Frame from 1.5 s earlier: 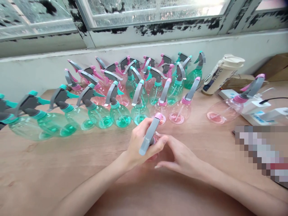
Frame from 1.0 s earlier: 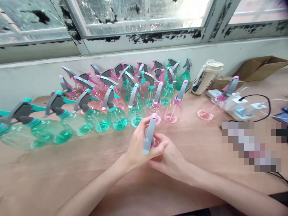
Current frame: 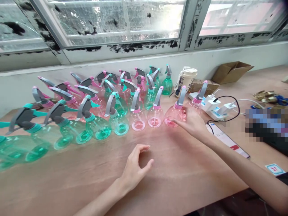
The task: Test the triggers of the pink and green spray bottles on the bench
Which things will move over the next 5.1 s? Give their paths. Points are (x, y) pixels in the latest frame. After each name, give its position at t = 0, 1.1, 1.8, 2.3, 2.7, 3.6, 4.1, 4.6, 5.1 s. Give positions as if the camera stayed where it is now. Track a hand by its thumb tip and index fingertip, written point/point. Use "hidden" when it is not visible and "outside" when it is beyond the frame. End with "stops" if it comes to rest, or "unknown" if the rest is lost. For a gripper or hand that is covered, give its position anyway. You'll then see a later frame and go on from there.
pink spray bottle: (194, 106) (193, 113) (155, 157) (113, 169) (111, 165) (118, 152) stops
left hand: (150, 160)/(149, 150) (150, 160)/(149, 151) (154, 170)/(148, 141) (115, 157)/(118, 140) (114, 154)/(121, 140) (126, 141)/(127, 138) (124, 141)/(125, 136) (122, 142)/(124, 137) (122, 144)/(125, 136)
right hand: (171, 118)/(178, 108) (190, 108)/(196, 107) (152, 161)/(162, 152) (120, 189)/(118, 155) (145, 154)/(140, 143) (145, 152)/(139, 142) stops

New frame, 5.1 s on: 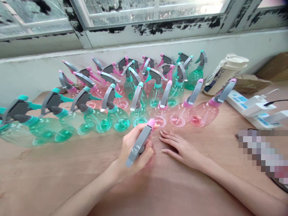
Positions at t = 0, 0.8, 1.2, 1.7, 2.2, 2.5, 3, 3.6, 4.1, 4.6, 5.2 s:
pink spray bottle: (144, 152) (144, 154) (144, 154) (144, 154) (146, 153) (148, 154) (147, 154) (147, 156) (147, 156) (146, 156) (144, 160)
left hand: (149, 143)/(154, 134) (148, 146)/(156, 134) (148, 145)/(157, 136) (148, 145)/(156, 138) (151, 138)/(152, 125) (151, 137)/(153, 123) (151, 138)/(153, 124) (153, 138)/(154, 131) (152, 139)/(155, 126) (151, 139)/(156, 126) (153, 141)/(154, 131)
right hand: (165, 151)/(158, 138) (165, 151)/(158, 138) (165, 151)/(159, 138) (165, 151)/(159, 139) (164, 151)/(159, 139) (165, 151)/(159, 139) (165, 151)/(158, 139) (165, 151)/(159, 139) (165, 151)/(158, 139) (165, 151)/(158, 139) (163, 157)/(158, 141)

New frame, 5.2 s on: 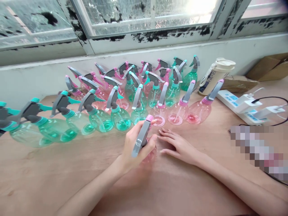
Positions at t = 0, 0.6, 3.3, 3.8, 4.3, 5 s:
pink spray bottle: (146, 146) (150, 145) hidden (221, 111) stops
green spray bottle: (28, 134) (28, 134) (23, 167) (111, 167) (162, 143) (158, 145)
left hand: (153, 135)/(153, 126) (162, 145)/(154, 120) (14, 163)/(9, 161) (117, 167)/(109, 160) (174, 149)/(159, 132) (161, 136)/(165, 121)
right hand: (162, 152)/(157, 138) (145, 167)/(147, 146) unknown

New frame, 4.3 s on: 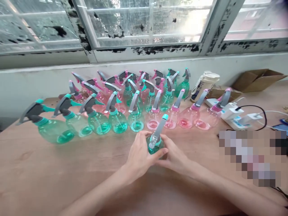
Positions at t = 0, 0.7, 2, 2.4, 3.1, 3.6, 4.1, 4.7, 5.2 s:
green spray bottle: (155, 144) (161, 132) (160, 110) (159, 109) (157, 112) (158, 113) (158, 114) (158, 111) (157, 114)
left hand: (166, 149)/(153, 135) (154, 137)/(158, 124) (156, 136)/(159, 125) (156, 137)/(160, 125) stops
right hand: (151, 162)/(153, 134) (168, 147)/(163, 137) (170, 147)/(164, 136) stops

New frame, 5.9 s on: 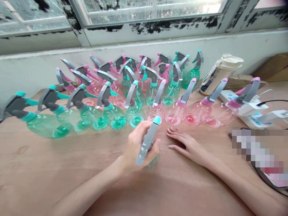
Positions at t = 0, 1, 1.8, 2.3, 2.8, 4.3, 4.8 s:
green spray bottle: (151, 151) (151, 152) (151, 152) (151, 152) (147, 155) (27, 137) (30, 134)
left hand: (157, 139)/(161, 127) (157, 142)/(161, 126) (158, 141)/(160, 131) (157, 142)/(161, 127) (154, 145)/(155, 130) (8, 128)/(13, 125) (13, 127)/(15, 123)

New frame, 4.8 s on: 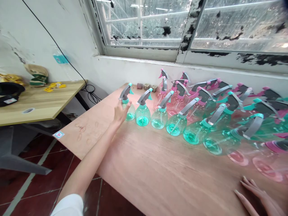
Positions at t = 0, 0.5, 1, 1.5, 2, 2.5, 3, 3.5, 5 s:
green spray bottle: (143, 114) (143, 114) (137, 133) (233, 178) (284, 192) (287, 195) (285, 193) stops
left hand: (130, 101)/(127, 99) (144, 111)/(139, 105) (144, 131)/(134, 126) (254, 191)/(241, 174) outside outside outside outside outside

